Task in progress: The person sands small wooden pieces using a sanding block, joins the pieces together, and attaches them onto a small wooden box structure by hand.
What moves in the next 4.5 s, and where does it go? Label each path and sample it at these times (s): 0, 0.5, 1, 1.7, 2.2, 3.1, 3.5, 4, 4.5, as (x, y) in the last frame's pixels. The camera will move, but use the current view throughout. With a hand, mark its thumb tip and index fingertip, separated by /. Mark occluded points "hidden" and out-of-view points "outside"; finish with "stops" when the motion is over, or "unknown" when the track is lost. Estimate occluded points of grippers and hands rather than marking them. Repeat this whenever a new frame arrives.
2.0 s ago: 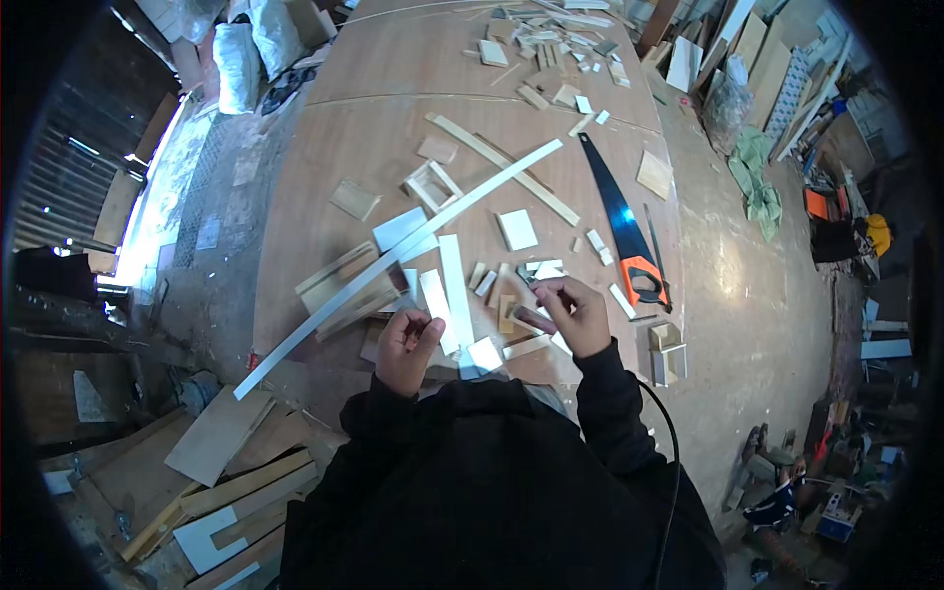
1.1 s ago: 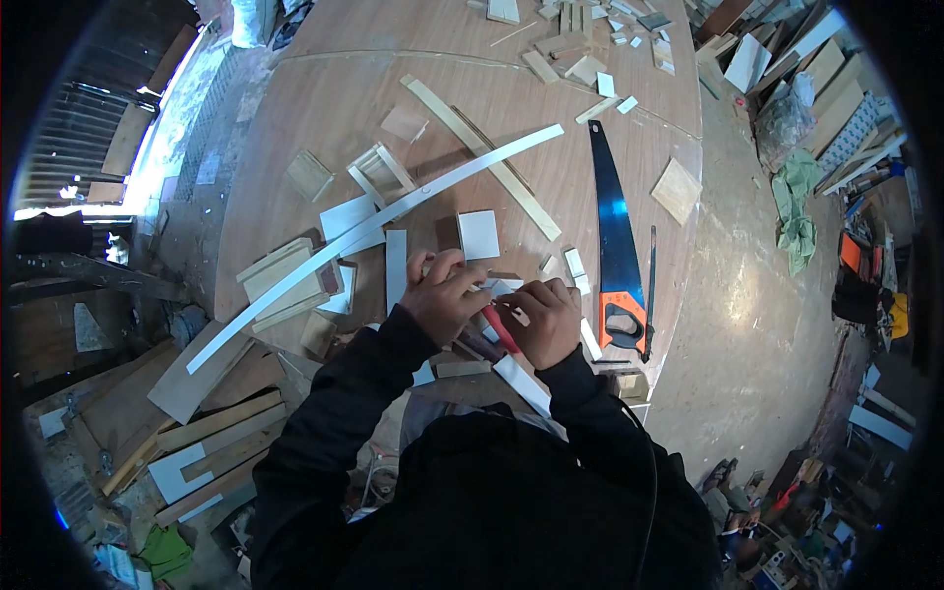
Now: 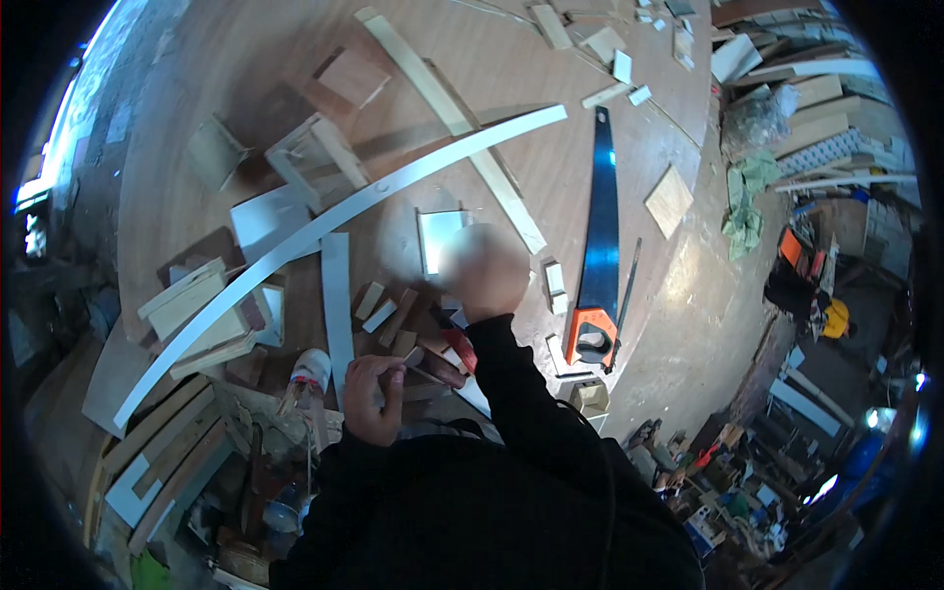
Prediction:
small thin wooden panel: (465, 217) (465, 218) (471, 229) (465, 227) (466, 233) (458, 237) stops
left hand: (396, 374)/(399, 362) (398, 370)/(402, 361) (397, 368)/(400, 359) (391, 369)/(395, 360) (388, 351)/(393, 343) (450, 210)/(455, 199) (436, 195)/(438, 185) (454, 210)/(453, 196) (454, 210)/(453, 203)
right hand: (468, 258)/(482, 259) (463, 254)/(481, 257) (468, 252)/(483, 254) (473, 254)/(489, 250) (481, 277)/(492, 260) (463, 284)/(479, 266) (461, 283)/(478, 261) (465, 282)/(480, 265) (470, 279)/(478, 273)

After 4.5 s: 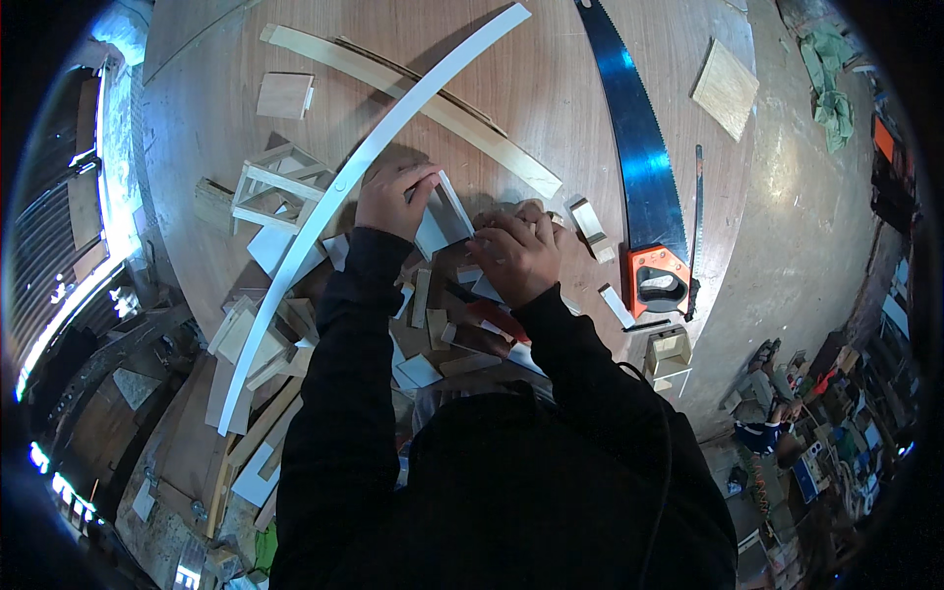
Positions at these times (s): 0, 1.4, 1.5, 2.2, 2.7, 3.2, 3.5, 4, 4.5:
left hand: (432, 178)/(433, 169) (435, 185)/(434, 176) (435, 185)/(434, 175) (433, 187)/(431, 174) (435, 182)/(435, 169) (366, 218)/(367, 198) (371, 301)/(372, 278) (443, 434)/(449, 417) (447, 466)/(453, 451)
right hand: (481, 245)/(486, 237) (483, 249)/(486, 239) (483, 249)/(487, 239) (481, 249)/(486, 239) (478, 251)/(489, 228) (532, 235)/(525, 224) (559, 274)/(551, 259) (503, 415)/(502, 409) (497, 455)/(487, 449)

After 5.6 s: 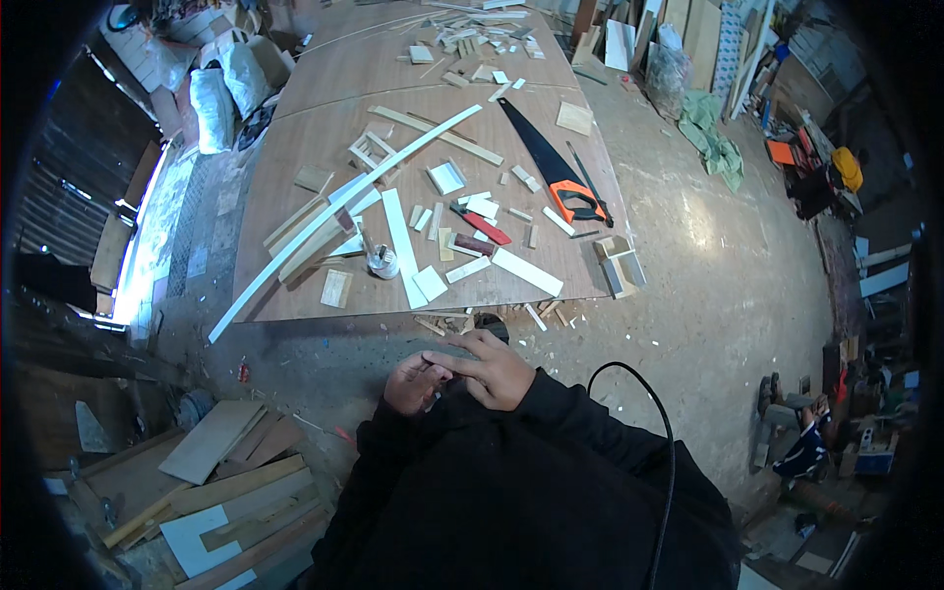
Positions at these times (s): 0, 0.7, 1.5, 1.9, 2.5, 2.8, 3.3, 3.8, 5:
left hand: (436, 366)/(442, 370) (438, 374)/(447, 371) (450, 358)/(457, 363) (464, 347)/(464, 346) (483, 276)/(485, 276) (494, 257)/(493, 259) (463, 265)/(465, 261) (480, 253)/(487, 255) (507, 244)/(511, 258)
right hand: (473, 374)/(434, 353) (466, 385)/(434, 361) (480, 370)/(448, 345) (487, 352)/(458, 326) (509, 274)/(487, 248) (514, 267)/(482, 232) (495, 271)/(452, 238) (512, 258)/(474, 221) (509, 264)/(476, 227)

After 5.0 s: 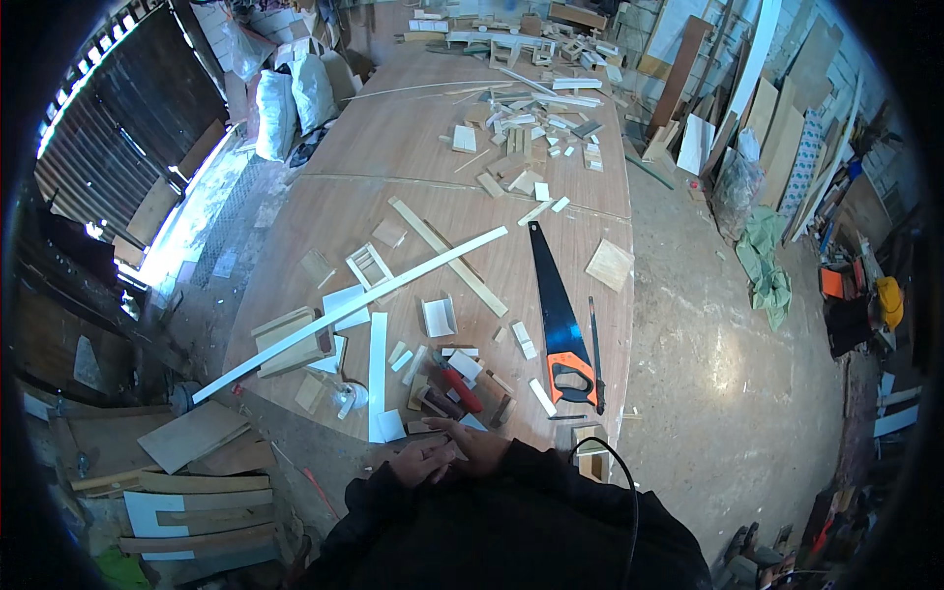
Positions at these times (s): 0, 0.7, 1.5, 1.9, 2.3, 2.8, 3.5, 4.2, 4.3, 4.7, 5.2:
short wide white wooden strip: (474, 422) (474, 422) (474, 422) (474, 422) (474, 422) (474, 422) (474, 422) (474, 422) (474, 422) (489, 440) (472, 382)
left hand: (449, 449)/(453, 459) (415, 439)/(470, 438) (424, 491)/(447, 520) (359, 501)/(399, 484) (296, 506)/(333, 548) outside outside (401, 519)/(431, 505) (411, 512)/(422, 487) (384, 466)/(400, 449) (422, 383)/(428, 388)
right hand: (449, 463)/(428, 419) (447, 476)/(415, 428) (426, 515)/(394, 483) (402, 516)/(379, 455) (344, 581)/(370, 562) outside/(307, 558) outside/(328, 578) (395, 521)/(389, 500) (421, 493)/(426, 468) (497, 462)/(510, 440) (467, 413)/(487, 395)

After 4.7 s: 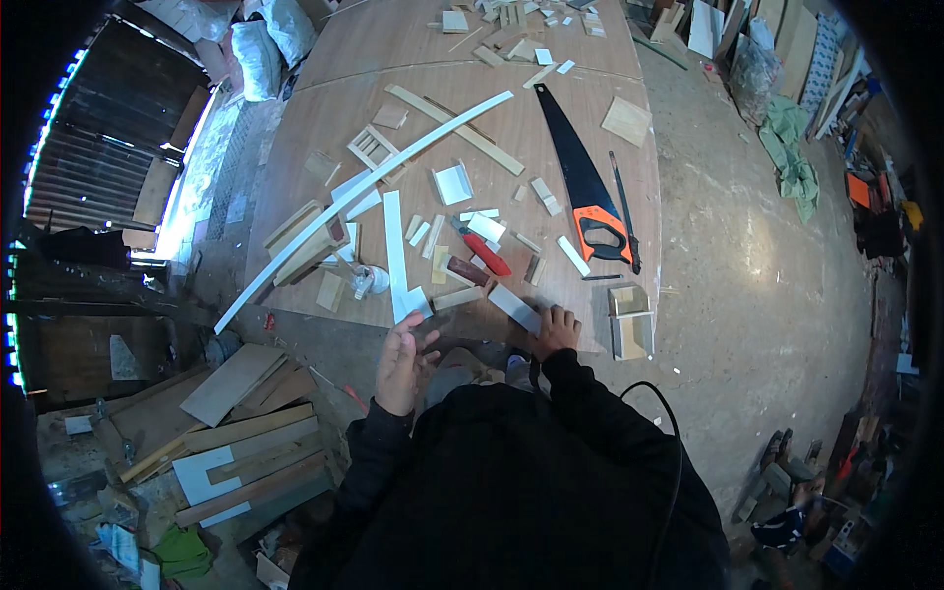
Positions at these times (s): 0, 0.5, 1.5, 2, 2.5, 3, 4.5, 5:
short wide white wooden strip: (521, 311) (492, 242) (458, 190) (454, 241) (466, 255) (492, 349) (479, 174) (472, 176)
left hand: (401, 334)/(420, 316) (439, 248)/(447, 255) (448, 243)/(456, 246) (430, 231)/(465, 253) (426, 257)/(438, 258) (440, 362)/(446, 349) (440, 184)/(438, 186) (433, 190)/(431, 193)
right hand: (532, 335)/(542, 309) (491, 277)/(511, 255) (458, 216)/(473, 200) (477, 267)/(468, 230) (515, 272)/(510, 228) (535, 340)/(545, 315) (507, 172)/(516, 160) (505, 176)/(515, 162)

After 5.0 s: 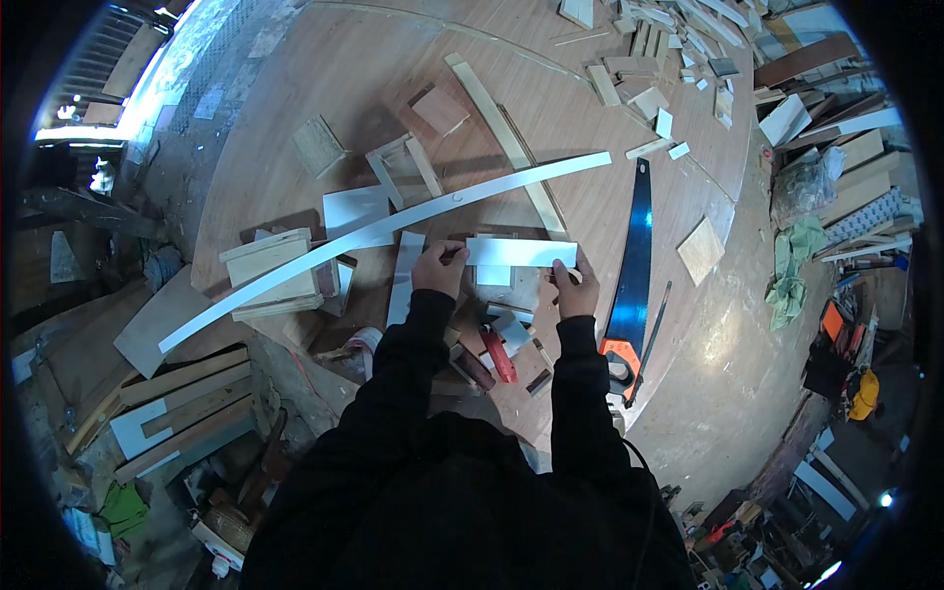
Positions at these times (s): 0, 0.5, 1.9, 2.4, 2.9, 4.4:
short wide white wooden strip: (521, 252) (525, 259) (521, 248) (521, 247) (520, 247) (531, 275)
left hand: (466, 252)/(461, 250) (469, 258)/(466, 254) (467, 247)/(461, 243) (467, 245)/(460, 243) (466, 246)/(460, 244) (474, 263)/(468, 268)
right hand: (556, 263)/(572, 245) (564, 269)/(573, 249) (552, 262)/(569, 239) (553, 260)/(572, 236) (551, 261)/(567, 239) (572, 282)/(582, 265)

